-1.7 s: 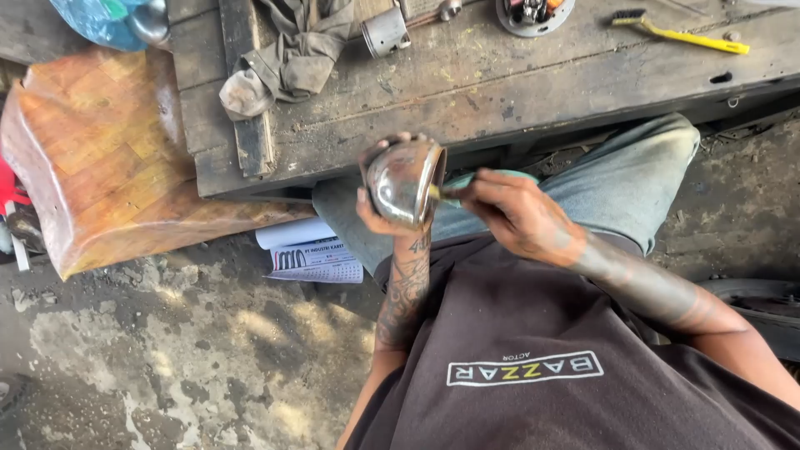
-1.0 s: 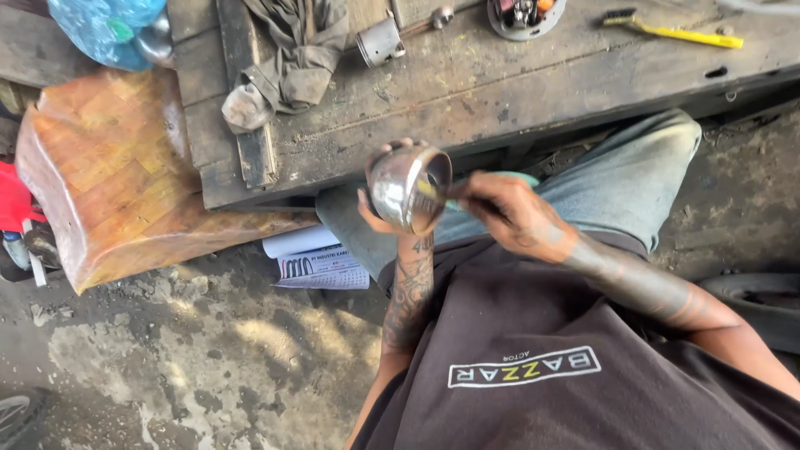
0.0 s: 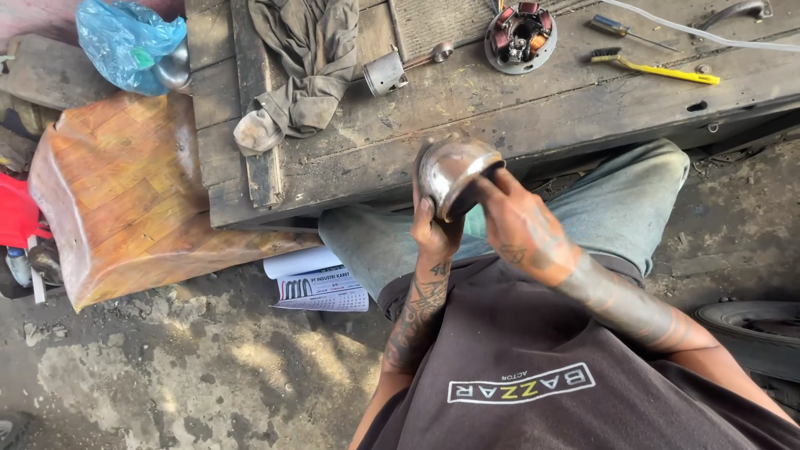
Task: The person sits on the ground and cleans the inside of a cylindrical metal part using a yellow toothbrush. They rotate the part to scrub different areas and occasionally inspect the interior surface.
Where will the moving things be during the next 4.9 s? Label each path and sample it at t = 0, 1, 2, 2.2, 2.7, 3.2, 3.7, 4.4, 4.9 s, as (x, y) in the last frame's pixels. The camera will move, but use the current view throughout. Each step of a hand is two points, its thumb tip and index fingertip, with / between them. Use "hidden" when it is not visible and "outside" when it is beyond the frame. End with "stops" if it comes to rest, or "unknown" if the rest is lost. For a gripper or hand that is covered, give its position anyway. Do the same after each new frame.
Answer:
rusty chrome cup-shaped metal housing: (458, 175) (440, 182) (465, 171) (464, 187) (467, 195) (439, 195) (432, 205) stops
yellow toothbrush-style brush: hidden (473, 178) (495, 178) (482, 199) (496, 189) (473, 222) (460, 235) (475, 230) (474, 196)
left hand: (424, 192)/(421, 139) (433, 197)/(410, 151) (411, 179)/(453, 164) (411, 187)/(451, 168) (427, 188)/(450, 174) (411, 201)/(426, 158) (402, 214)/(423, 168) (408, 219)/(429, 169) (407, 208)/(427, 163)
right hand: (486, 203)/(472, 187) (495, 197)/(475, 183) (504, 187)/(490, 173) (500, 209)/(481, 197) (531, 206)/(511, 195) (495, 230)/(469, 225) (496, 241)/(468, 239) (500, 247)/(470, 240) (490, 236)/(469, 226)

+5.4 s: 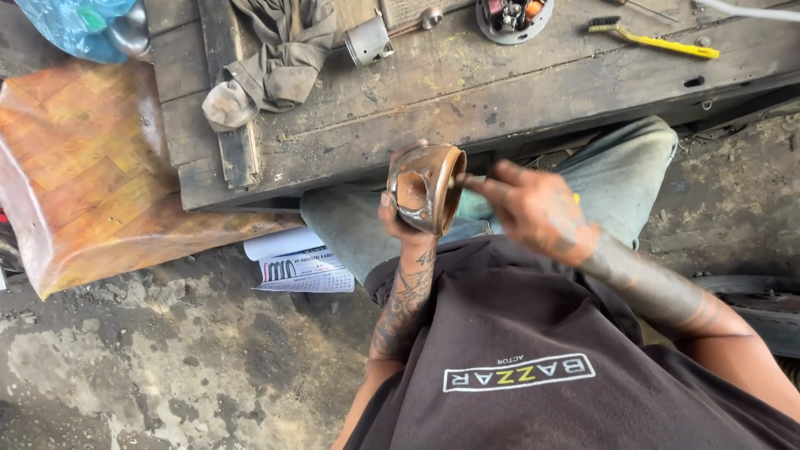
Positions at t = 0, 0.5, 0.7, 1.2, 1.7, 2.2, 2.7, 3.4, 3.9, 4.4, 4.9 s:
rusty chrome cup-shaped metal housing: (428, 188) (436, 187) (434, 187) (443, 185) (445, 186) (453, 182) (455, 186) (443, 195) (441, 201) (455, 201) (464, 200)
yellow toothbrush-style brush: (462, 181) (476, 167) (470, 198) (467, 209) (458, 200) (449, 192) (448, 199) (448, 210) (437, 223) (444, 211) (451, 199)
left hand: (375, 201)/(402, 155) (404, 191)/(424, 147) (399, 188)/(421, 148) (411, 178)/(430, 153) (419, 184)/(433, 153) (427, 181)/(438, 147) (427, 190)/(444, 149) (416, 205)/(437, 151) (407, 217)/(432, 158) (424, 214)/(437, 157) (428, 196)/(451, 152)
right hand: (487, 204)/(469, 191) (497, 182)/(473, 172) (490, 216)/(475, 206) (481, 225)/(472, 215) (487, 230)/(472, 222) (487, 222)/(469, 211) (503, 199)/(489, 187) (497, 225)/(481, 228) (482, 239)/(482, 242) (486, 237)/(480, 225) (497, 208)/(494, 208)

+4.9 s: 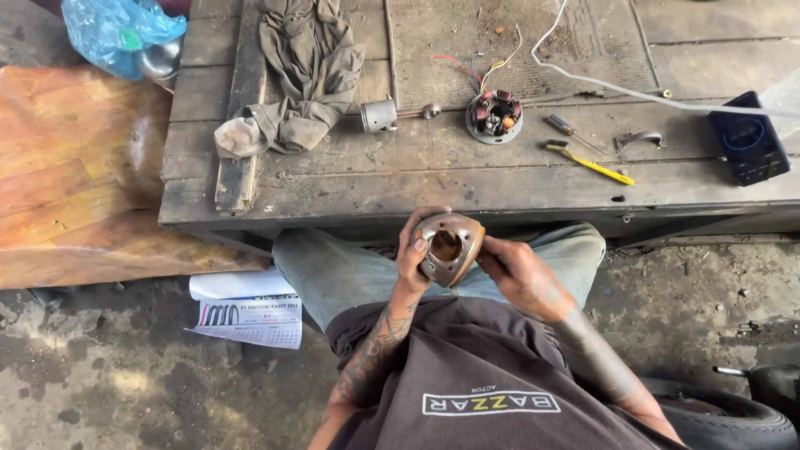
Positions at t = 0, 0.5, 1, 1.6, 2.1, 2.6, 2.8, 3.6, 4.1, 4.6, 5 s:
rusty chrome cup-shaped metal housing: (449, 249) (442, 241) (442, 240) (434, 241) (434, 244) (444, 244) (450, 248) (439, 243) (444, 246) (444, 239) (458, 247)
yellow toothbrush-style brush: (437, 246) (443, 237) (446, 237) (443, 244) (442, 244) (454, 235) (457, 248) (447, 239) (446, 247) (456, 251) (464, 254)
left hand: (420, 239)/(443, 207) (416, 230)/(435, 205) (420, 240)/(436, 204) (411, 241)/(425, 205) (412, 246)/(430, 209) (421, 246)/(439, 205) (429, 252)/(447, 208) (414, 247)/(432, 209) (416, 247)/(438, 208) (419, 229)/(433, 205) (425, 221)/(447, 225)
right hand: (475, 260)/(472, 261) (474, 271)/(467, 268) (477, 265)/(466, 270) (460, 286)/(447, 280) (464, 277)/(441, 265) (477, 268)/(464, 265) (462, 288)/(448, 286) (474, 259)/(464, 263) (478, 272)/(459, 261) (467, 284)/(452, 269) (474, 266)/(461, 262)

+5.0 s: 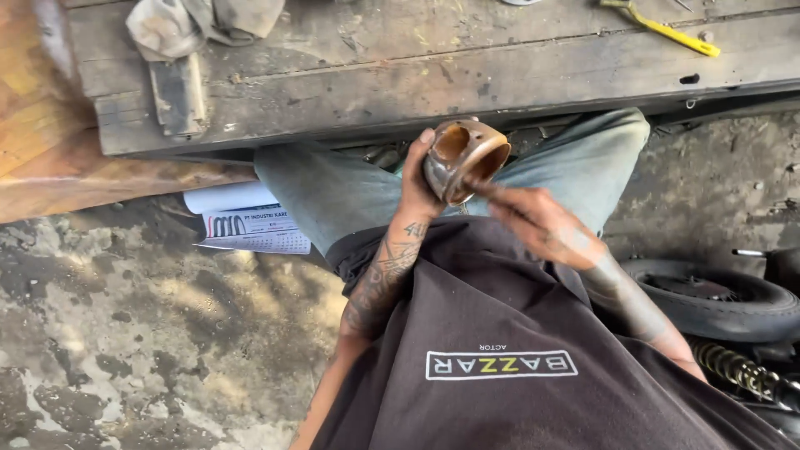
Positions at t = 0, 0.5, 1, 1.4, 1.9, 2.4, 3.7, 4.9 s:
rusty chrome cup-shaped metal housing: (466, 160) (445, 136) (450, 70) (441, 72) (444, 60) (476, 42) (465, 61) (469, 57)
yellow toothbrush-style brush: (472, 185) (446, 164) (454, 99) (470, 67) hidden hidden (482, 61) (469, 98)
left hand: (423, 130)/(452, 132) (402, 94)/(441, 96) (413, 40)/(430, 34) (403, 49)/(425, 45) (409, 42)/(428, 19) (483, 57)/(471, 2) (455, 74)/(444, 63) (459, 98)/(451, 80)
right hand: (485, 203)/(468, 194) (464, 182)/(451, 167) (469, 118)/(445, 100) (487, 101)/(473, 82) (497, 96)/(477, 52) (482, 89)/(479, 90) (509, 82)/(489, 55) (484, 127)/(471, 99)

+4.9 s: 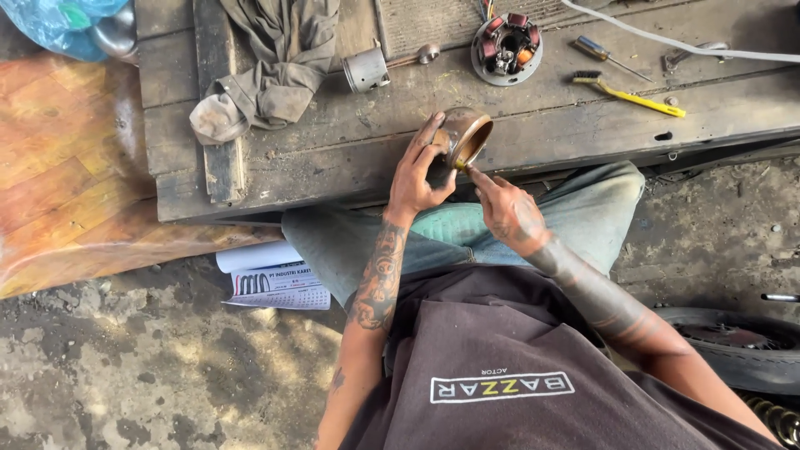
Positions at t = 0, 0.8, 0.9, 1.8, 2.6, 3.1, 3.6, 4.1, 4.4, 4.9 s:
yellow toothbrush-style brush: (466, 167) (476, 169) (479, 145) (470, 165) (471, 139) (466, 149) (475, 150) (483, 149) (471, 164) (465, 162)
right hand: (482, 191)/(468, 168) (486, 186)/(480, 179) (497, 173)/(488, 154) (481, 182)/(475, 178) (489, 162)/(484, 155) (488, 164)/(478, 138) (498, 177)/(484, 157) (506, 172)/(496, 142) (491, 185)/(474, 162) (493, 183)/(475, 161)

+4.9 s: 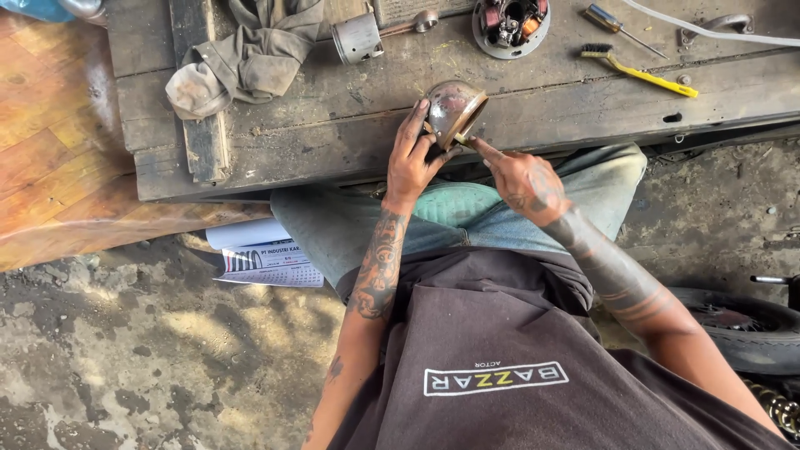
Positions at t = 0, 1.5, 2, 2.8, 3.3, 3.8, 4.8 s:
rusty chrome cup-shaped metal housing: (455, 112) (457, 113) (452, 111) (461, 111) (460, 107) (466, 112) (474, 115)
yellow toothbrush-style brush: (465, 141) (475, 132) (469, 119) (471, 124) (466, 139) (478, 146) (479, 136)
left hand: (462, 145)/(437, 137) (456, 144)/(435, 137) (456, 143)/(433, 135) (462, 120)/(451, 74) (450, 117)/(445, 72) (484, 140)/(466, 89) (487, 159)/(470, 102)
right hand: (494, 165)/(476, 140) (493, 164)/(491, 155) (491, 144)/(480, 134) (488, 156)/(482, 142) (465, 150)/(466, 140) (478, 164)/(477, 156) (496, 171)/(484, 143)

